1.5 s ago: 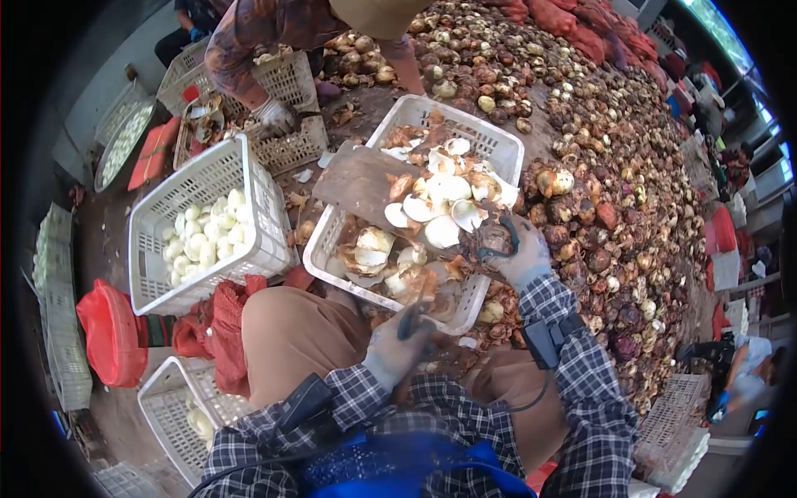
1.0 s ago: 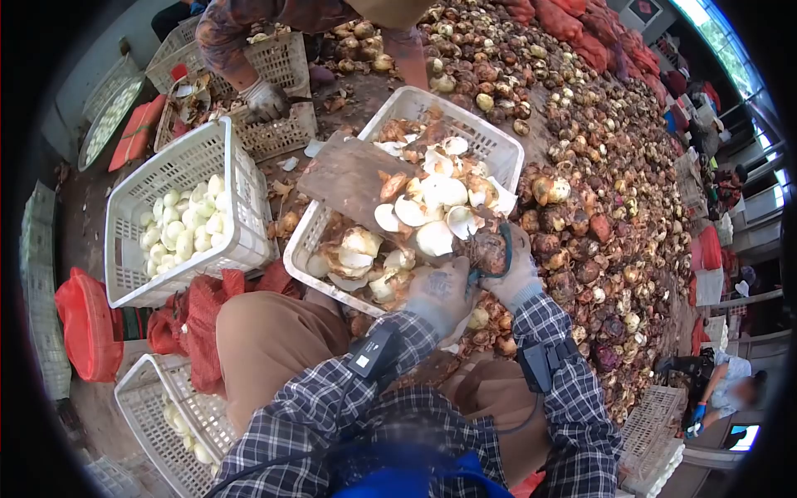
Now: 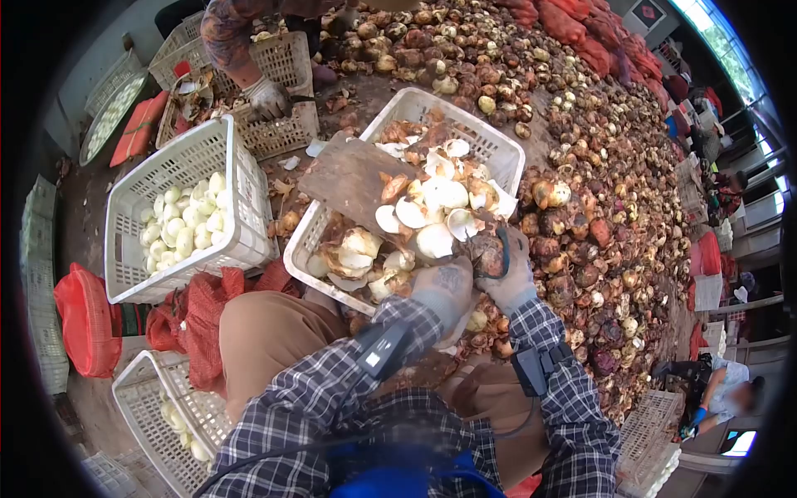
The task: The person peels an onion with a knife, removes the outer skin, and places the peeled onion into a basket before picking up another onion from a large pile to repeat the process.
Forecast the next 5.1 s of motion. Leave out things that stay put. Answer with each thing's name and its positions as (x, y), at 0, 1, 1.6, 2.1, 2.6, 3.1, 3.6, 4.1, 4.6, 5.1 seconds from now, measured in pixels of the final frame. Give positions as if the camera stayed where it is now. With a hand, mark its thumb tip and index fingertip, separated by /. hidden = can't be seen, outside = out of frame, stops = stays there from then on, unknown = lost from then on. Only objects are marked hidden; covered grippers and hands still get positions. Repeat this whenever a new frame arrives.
knife with wooden handle: hidden (447, 254) (471, 284) (470, 282) hidden hidden hidden (475, 283) (473, 287) (471, 291)
left hand: (465, 290)/(453, 275) (453, 273)/(437, 262) (465, 296)/(459, 280) (460, 292)/(456, 275) (465, 285)/(455, 268) (470, 283)/(456, 267) (458, 290)/(446, 276) (466, 296)/(462, 282) (471, 286)/(464, 267) (450, 296)/(443, 280)
right hand: (480, 277)/(502, 227) (511, 238)/(511, 234) (508, 234)/(509, 230) (506, 233)/(505, 232) (500, 231)/(504, 229) (506, 231)/(501, 229) (481, 275)/(503, 226) (482, 282)/(499, 228) (484, 274)/(500, 227) (490, 282)/(497, 227)

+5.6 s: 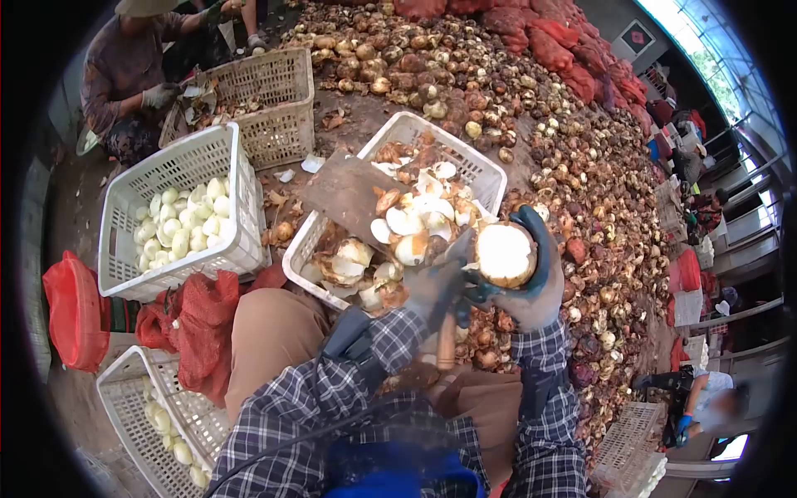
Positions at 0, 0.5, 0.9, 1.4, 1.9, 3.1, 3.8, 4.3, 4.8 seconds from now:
large onion: (506, 254) (492, 255) (520, 254) (520, 250) (510, 250) (530, 249) (534, 245) (517, 248) (517, 247)
knife with wooden handle: (453, 299) (463, 202) (468, 203) (459, 222) (476, 258) (489, 279) (494, 288) (485, 263) (486, 269)
left hand: (464, 266)/(471, 267) (476, 228)/(476, 212) (481, 248)/(475, 219) (479, 259)/(473, 227) (470, 286)/(471, 263) (475, 311)/(481, 275) (468, 314)/(479, 273) (456, 281)/(468, 233) (448, 285)/(464, 247)
right hand: (484, 280)/(529, 216) (523, 246)/(499, 223) (497, 281)/(538, 219) (536, 277)/(531, 225) (526, 271)/(520, 224) (528, 282)/(550, 214) (555, 264)/(545, 238) (541, 255)/(526, 237) (550, 252)/(527, 230)

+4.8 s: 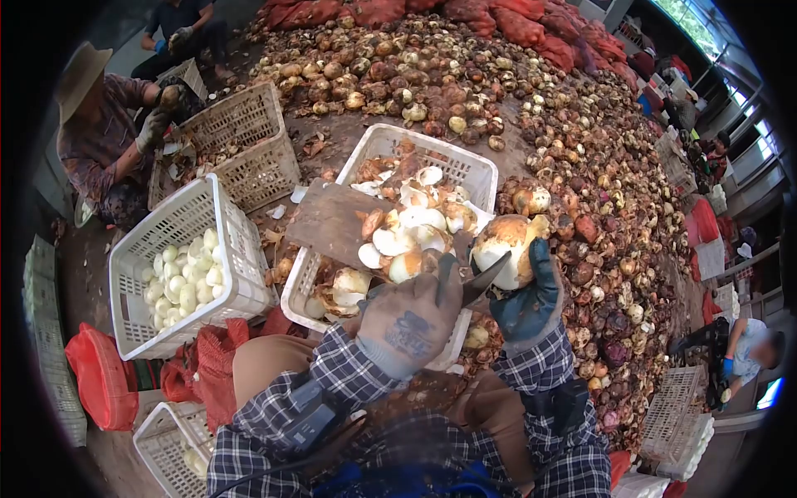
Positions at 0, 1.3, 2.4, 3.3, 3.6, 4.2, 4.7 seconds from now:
large onion: (508, 251) (467, 268) (500, 276) (500, 276) (493, 274) (487, 280) (491, 288)
knife with wooden handle: (476, 285) (380, 222) (456, 267) (463, 286) (459, 275) (464, 288) (422, 251)
left hand: (437, 309)/(447, 265) (425, 252)/(424, 240) (425, 295)/(435, 247) (425, 306)/(440, 261) (418, 298)/(420, 255) (431, 319)/(437, 264) (427, 276)/(415, 244)
right hand: (546, 251)/(517, 230) (502, 270)/(484, 240) (505, 295)/(510, 231) (511, 292)/(509, 230) (506, 294)/(506, 232) (490, 297)/(499, 232) (518, 301)/(490, 238)

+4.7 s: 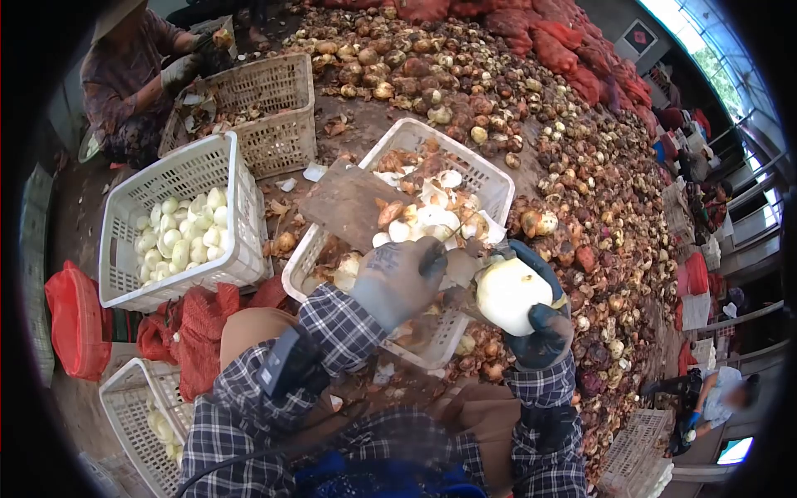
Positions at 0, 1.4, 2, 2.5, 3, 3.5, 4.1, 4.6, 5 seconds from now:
large onion: (513, 295) (511, 299) (501, 290) (515, 276) (510, 280) (508, 282) (512, 277) (494, 284) (497, 296)
knife with wooden handle: (446, 249) (462, 236) (438, 225) (487, 277) (488, 289) (449, 228) (464, 255) (457, 244) (455, 242)
left hand: (448, 274)/(439, 241) (475, 278)/(473, 267) (460, 259)/(458, 252) (482, 309)/(476, 261) (466, 304)/(476, 272) (456, 257)/(450, 249) (479, 272)/(466, 232) (473, 283)/(472, 256) (464, 283)/(465, 258)
right hand: (541, 311)/(517, 249) (541, 306)/(514, 246) (520, 296)/(507, 255) (538, 292)/(524, 260) (526, 293)/(516, 259) (524, 298)/(514, 259) (523, 300)/(522, 249) (510, 296)/(503, 253) (513, 308)/(504, 257)

